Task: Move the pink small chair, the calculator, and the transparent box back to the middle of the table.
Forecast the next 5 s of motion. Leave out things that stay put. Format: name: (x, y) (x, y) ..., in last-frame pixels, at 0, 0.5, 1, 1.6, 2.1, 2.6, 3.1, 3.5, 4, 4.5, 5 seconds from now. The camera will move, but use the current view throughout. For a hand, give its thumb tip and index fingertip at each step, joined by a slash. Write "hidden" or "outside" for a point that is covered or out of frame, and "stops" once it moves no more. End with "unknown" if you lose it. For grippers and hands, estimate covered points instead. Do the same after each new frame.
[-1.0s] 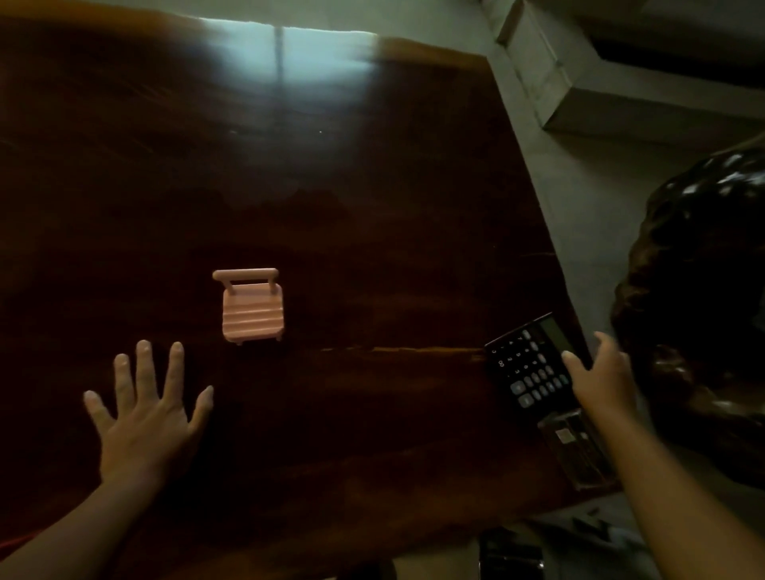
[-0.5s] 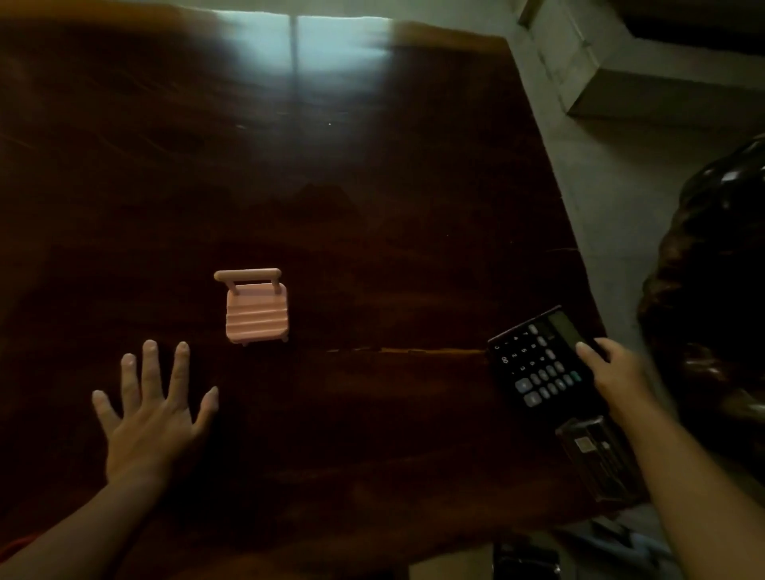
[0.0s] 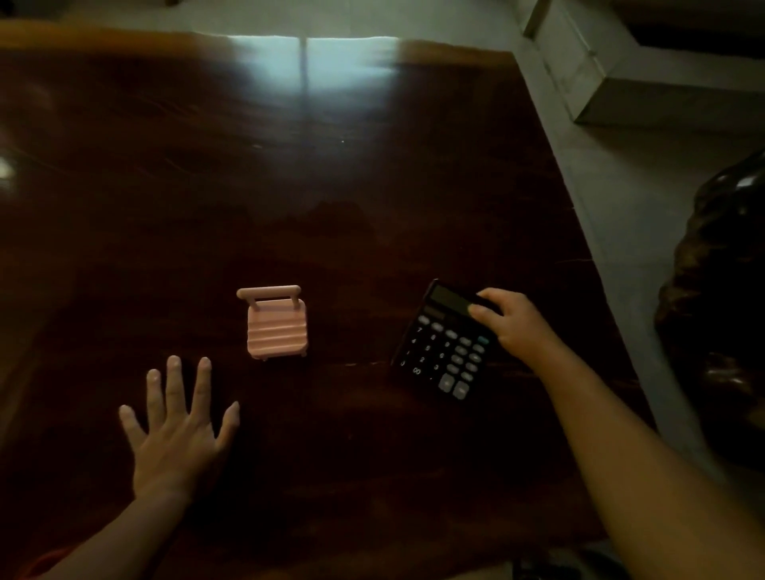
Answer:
black calculator: (447, 341) (399, 342) (400, 342) (404, 346) stops
transparent plastic box: (626, 473) (626, 473) (626, 473) (619, 473) (603, 445) (514, 344) (495, 338) (496, 336) (504, 338) stops
left hand: (233, 405)/(198, 362) (231, 405)/(196, 361) (234, 404)/(198, 362) (235, 404)/(199, 363) (237, 404)/(201, 361) (234, 402)/(196, 362) (233, 405)/(197, 364) (234, 404)/(197, 362) (234, 402)/(201, 360) outside unknown
right hand: (469, 305)/(465, 306) (401, 302)/(397, 304) (408, 304)/(415, 284) (609, 457)/(630, 417) (612, 457)/(613, 427) (524, 352)/(519, 324) (503, 355)/(501, 319) (497, 356)/(505, 300) (460, 392)/(482, 334) outside/(360, 517) outside

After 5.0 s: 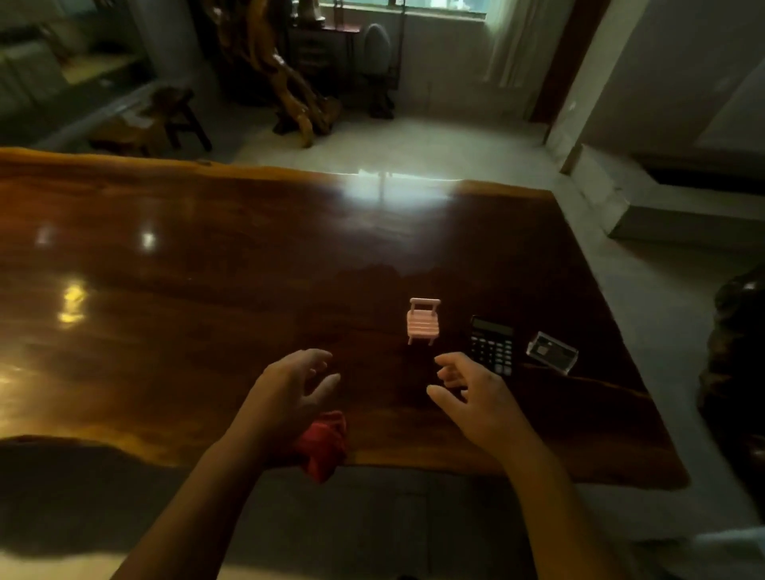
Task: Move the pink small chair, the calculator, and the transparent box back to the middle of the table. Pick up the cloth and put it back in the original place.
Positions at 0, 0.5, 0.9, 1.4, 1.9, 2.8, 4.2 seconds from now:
red cloth: (320, 445) (320, 445) (310, 451) (322, 437) (400, 356) outside outside
left hand: (338, 376)/(333, 349) (277, 423)/(269, 391) (298, 444)/(292, 418) (305, 427)/(306, 420) (377, 351)/(378, 327) outside outside
right hand: (428, 388)/(432, 355) (308, 445)/(319, 393) (298, 465)/(310, 415) (315, 434)/(315, 413) (385, 363)/(398, 328) outside outside

